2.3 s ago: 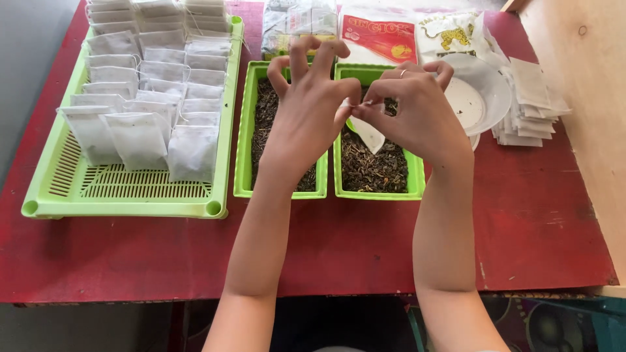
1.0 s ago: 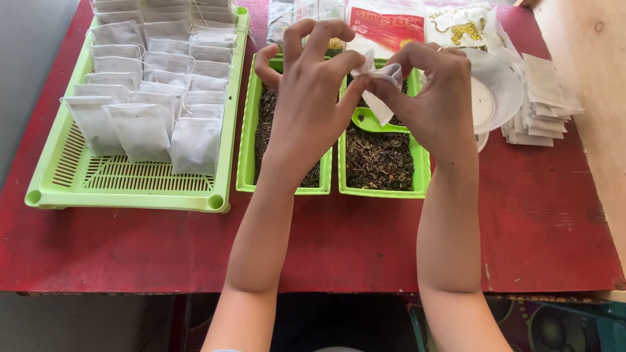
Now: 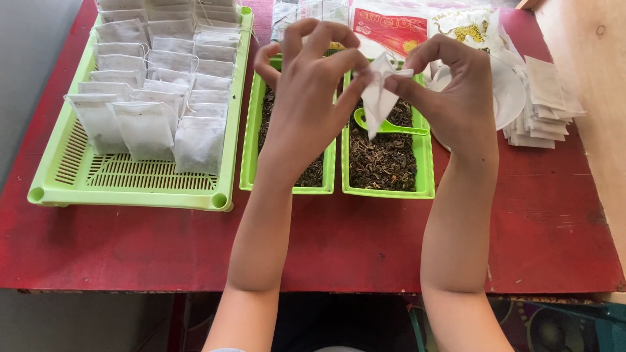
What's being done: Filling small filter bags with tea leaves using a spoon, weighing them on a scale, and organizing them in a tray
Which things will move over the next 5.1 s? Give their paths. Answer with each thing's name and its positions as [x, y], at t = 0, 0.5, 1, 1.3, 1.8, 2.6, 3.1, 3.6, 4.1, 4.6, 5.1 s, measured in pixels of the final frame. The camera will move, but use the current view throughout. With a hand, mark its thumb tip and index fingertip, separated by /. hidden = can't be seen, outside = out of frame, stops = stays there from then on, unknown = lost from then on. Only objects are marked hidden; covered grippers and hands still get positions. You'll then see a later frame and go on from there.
white filter bag: [379, 92] [373, 95] [379, 78] [394, 62] [380, 62] [369, 96] [364, 90] [353, 86] [352, 83] [356, 84] [362, 95]
green plastic spoon: [385, 126] [385, 126] [385, 126] [385, 126] [385, 126] [385, 126] [385, 126] [387, 125] [385, 111] [378, 105] [400, 123]
left hand: [374, 76]/[364, 79] [358, 66]/[356, 70] [369, 62]/[353, 67] [373, 84]/[361, 83] [392, 85]/[368, 54] [368, 128]/[352, 98] [359, 119]/[353, 91] [321, 101]/[329, 87] [331, 104]/[331, 87] [339, 102]/[334, 91] [345, 109]/[339, 104]
right hand: [382, 77]/[410, 77] [389, 75]/[394, 72] [386, 76]/[389, 75] [401, 62]/[405, 68] [392, 78]/[395, 72] [395, 74]/[404, 67] [389, 80]/[396, 67] [408, 137]/[410, 122] [400, 103]/[406, 100] [397, 98]/[398, 91] [415, 107]/[415, 106]

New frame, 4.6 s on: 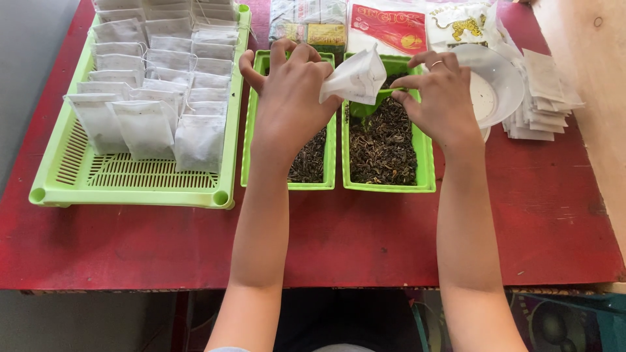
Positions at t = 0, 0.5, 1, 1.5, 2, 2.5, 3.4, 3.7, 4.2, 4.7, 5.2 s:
white filter bag: [353, 78] [360, 90] [349, 92] [357, 95] [353, 81] [343, 78] [347, 89] [347, 102] [356, 99] [348, 88] [356, 85]
green plastic spoon: [376, 100] [398, 117] [429, 93] [431, 72] [410, 43] [407, 92] [423, 96] [446, 68] [414, 50] [387, 105] [384, 121]
left hand: [337, 97]/[331, 86] [343, 104]/[337, 99] [327, 108]/[324, 108] [358, 117]/[335, 114] [371, 94]/[347, 94] [356, 89]/[331, 98] [357, 102]/[329, 109] [356, 119]/[326, 126] [368, 115]/[343, 121] [359, 103]/[332, 110] [368, 95]/[341, 101]
right hand: [394, 93]/[395, 86] [413, 101]/[412, 101] [467, 71]/[472, 76] [475, 52]/[469, 55] [462, 68]/[454, 47] [427, 83]/[432, 77] [459, 70]/[462, 72] [504, 53]/[497, 58] [461, 54]/[452, 47] [406, 93]/[410, 94] [384, 91]/[393, 83]

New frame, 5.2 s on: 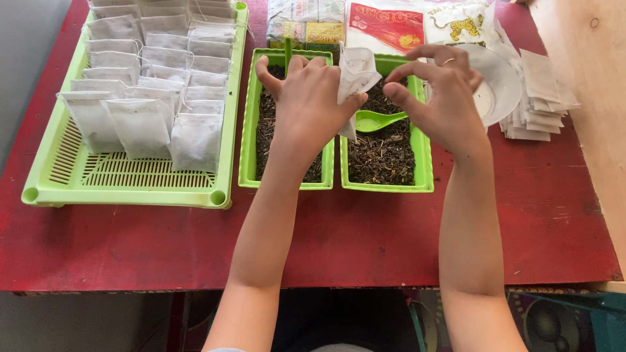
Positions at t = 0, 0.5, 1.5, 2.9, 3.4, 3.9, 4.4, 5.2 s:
white filter bag: [355, 83] [385, 67] [400, 67] [402, 41] [410, 38] [396, 46] [408, 41] [401, 65]
left hand: [366, 94]/[339, 100] [375, 94]/[360, 78] [380, 108]/[364, 93] [385, 102]/[367, 97] [372, 93]/[371, 96] [389, 99]/[361, 97] [373, 91]/[358, 107] [380, 82]/[368, 98]
right hand: [383, 89]/[391, 81] [407, 61]/[413, 63] [435, 50]/[437, 47] [390, 79]/[390, 75] [392, 79]/[399, 72] [385, 92]/[386, 87] [390, 91]/[394, 74] [392, 87]/[394, 76]

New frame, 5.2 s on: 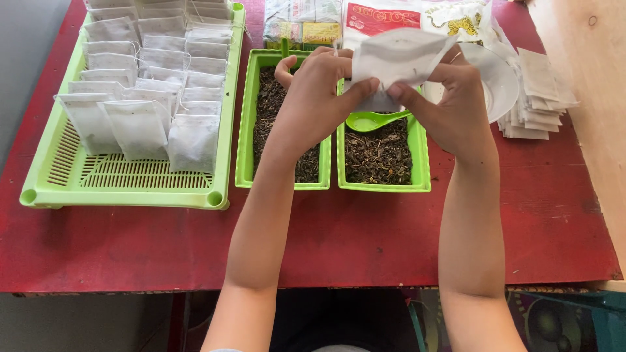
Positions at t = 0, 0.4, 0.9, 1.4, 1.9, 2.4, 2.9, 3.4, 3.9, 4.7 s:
white filter bag: [397, 65] [398, 37] [400, 40] [409, 42] [392, 48] [391, 49] [393, 74] [387, 90] [391, 92] [382, 92]
left hand: [376, 82]/[365, 98] [383, 69]/[370, 84] [381, 85]/[368, 93] [384, 69]/[374, 82] [379, 71]/[365, 77] [383, 86]/[370, 85] [386, 78]/[377, 79] [384, 80]/[365, 76] [381, 78]/[377, 73] [380, 93]/[364, 74]
right hand: [388, 87]/[390, 75] [391, 88]/[389, 68] [389, 85]/[390, 71] [389, 96]/[390, 77] [386, 97]/[383, 81] [385, 92]/[388, 77] [388, 90]/[391, 77] [389, 82]/[395, 72] [387, 85]/[398, 75] [394, 79]/[404, 74]

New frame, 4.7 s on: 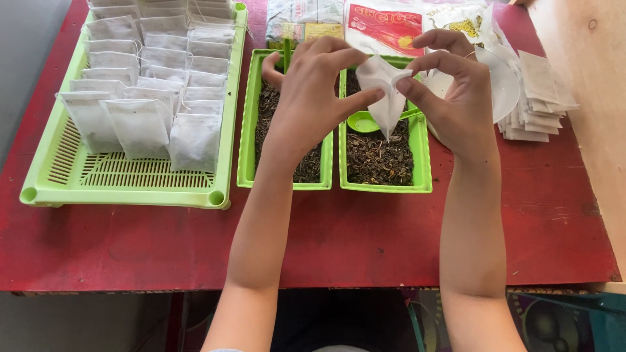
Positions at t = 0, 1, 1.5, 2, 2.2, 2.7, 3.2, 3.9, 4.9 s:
white filter bag: [385, 92] [375, 105] [372, 90] [371, 94] [371, 96] [372, 96] [372, 98] [354, 111] [358, 113]
green plastic spoon: [374, 121] [374, 121] [374, 121] [386, 120] [384, 118] [380, 122] [375, 127] [419, 100] [424, 81]
left hand: [383, 93]/[367, 74] [398, 140]/[378, 83] [350, 119]/[337, 107] [349, 122]/[335, 112] [350, 123]/[334, 113] [347, 123]/[333, 114] [346, 123]/[335, 112] [317, 132]/[317, 129] [328, 139]/[319, 134]
right hand: [397, 80]/[408, 75] [403, 87]/[413, 79] [413, 97]/[412, 76] [409, 115]/[410, 105] [407, 111]/[408, 102] [410, 89]/[406, 84] [393, 114]/[395, 116] [443, 75]/[448, 74] [461, 58]/[460, 62]

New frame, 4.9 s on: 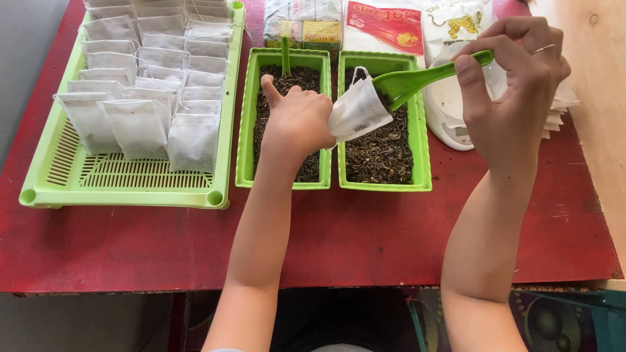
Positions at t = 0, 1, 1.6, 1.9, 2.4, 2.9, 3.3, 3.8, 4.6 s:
white filter bag: [357, 111] [357, 112] [345, 91] [376, 75] [383, 57] [394, 66] [393, 72] [399, 62] [403, 55]
green plastic spoon: [423, 78] [430, 77] [417, 91] [394, 116] [377, 132] stops
left hand: [328, 137]/[318, 133] [325, 136]/[318, 132] [312, 117]/[310, 123] [361, 109]/[332, 113] [376, 94]/[344, 103] [373, 76]/[365, 77] [372, 81]/[366, 82] [373, 70]/[361, 69] [394, 115]/[371, 115]
right hand: [460, 54]/[459, 59] [471, 56]/[470, 58] [440, 76]/[445, 68] [412, 95]/[417, 99] [406, 82]/[410, 72] [422, 66]/[427, 67] [422, 71]/[425, 74] [433, 62]/[436, 64] [435, 88]/[417, 63]

